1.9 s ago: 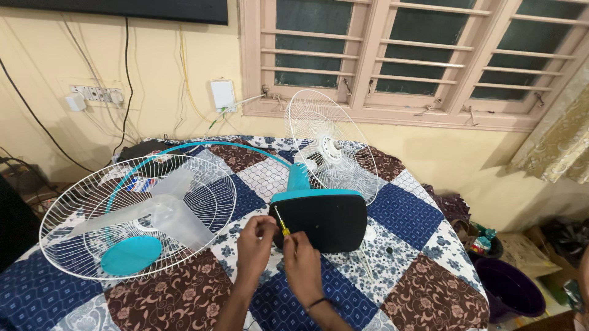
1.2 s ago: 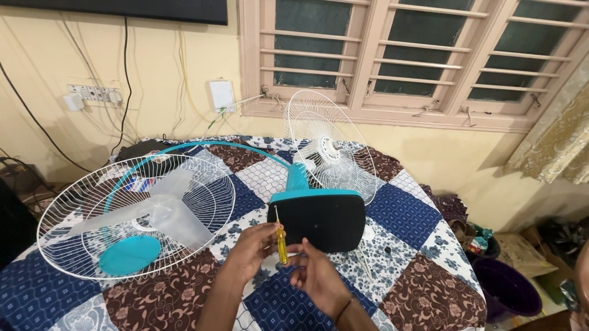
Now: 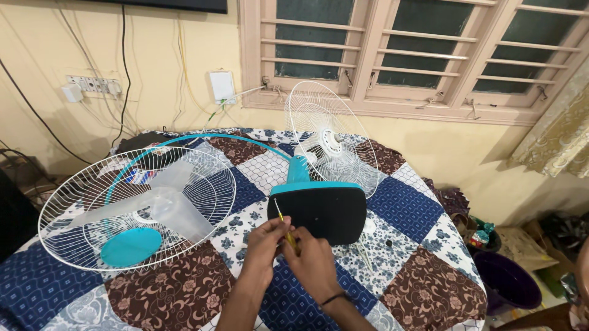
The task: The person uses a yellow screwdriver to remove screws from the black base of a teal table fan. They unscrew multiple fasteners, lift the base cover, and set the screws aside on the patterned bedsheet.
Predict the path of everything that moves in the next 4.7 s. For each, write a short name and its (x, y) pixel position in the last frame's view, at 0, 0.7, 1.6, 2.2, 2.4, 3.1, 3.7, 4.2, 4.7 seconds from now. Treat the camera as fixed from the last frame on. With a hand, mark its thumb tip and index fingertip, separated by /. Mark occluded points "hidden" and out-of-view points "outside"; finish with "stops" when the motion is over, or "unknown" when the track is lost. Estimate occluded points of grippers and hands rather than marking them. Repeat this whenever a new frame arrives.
left hand: (286, 222)/(291, 223) (279, 223)/(290, 219) (288, 222)/(291, 237) (283, 221)/(292, 230) (277, 220)/(289, 229) (271, 228)/(286, 230) (276, 224)/(278, 220) (286, 224)/(292, 225) (287, 231)/(291, 235)
right hand: (284, 240)/(290, 237) (303, 235)/(289, 250) (289, 239)/(294, 244) (307, 231)/(297, 247) (306, 234)/(292, 253) (282, 248)/(272, 261) (296, 243)/(299, 254) (285, 251)/(297, 255) (297, 243)/(293, 260)

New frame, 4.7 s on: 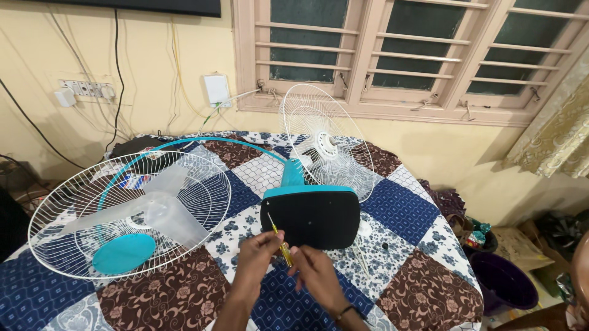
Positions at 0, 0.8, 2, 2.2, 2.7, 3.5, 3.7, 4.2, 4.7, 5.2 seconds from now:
yellow screwdriver: (282, 246) (308, 234) (299, 258) stops
left hand: (282, 235)/(287, 238) (262, 231)/(267, 227) (267, 211)/(259, 199) (275, 206)/(264, 190) (279, 206)/(270, 188) (278, 208)/(270, 188) (276, 208)/(270, 188) (262, 207)/(261, 210) (273, 200)/(271, 207) (275, 200)/(272, 207)
right hand: (292, 247)/(288, 263) (313, 248)/(311, 249) (315, 260)/(318, 254) (315, 259)/(317, 255) (315, 254)/(311, 250) (287, 221)/(275, 196) (287, 220)/(277, 194) stops

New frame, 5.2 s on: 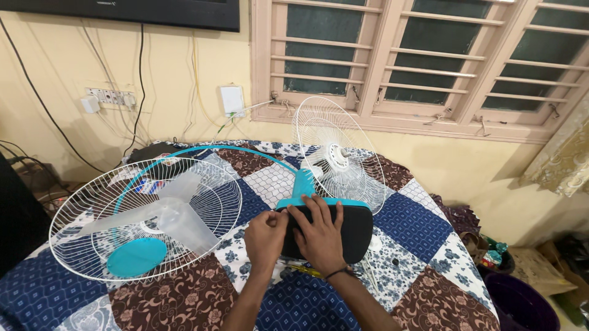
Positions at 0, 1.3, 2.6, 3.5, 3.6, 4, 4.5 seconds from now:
small metal screw: (284, 211) (288, 234) hidden hidden hidden hidden hidden
left hand: (285, 212)/(282, 220) (288, 235)/(292, 233) (353, 260)/(355, 250) (341, 262)/(340, 249) (333, 260)/(331, 246) (281, 235)/(276, 223) (289, 245)/(274, 225)
right hand: (296, 231)/(290, 207) (315, 249)/(318, 237) (390, 260)/(390, 259) (405, 266)/(403, 263) (403, 265)/(402, 259) (379, 244)/(390, 234) (347, 243)/(374, 221)

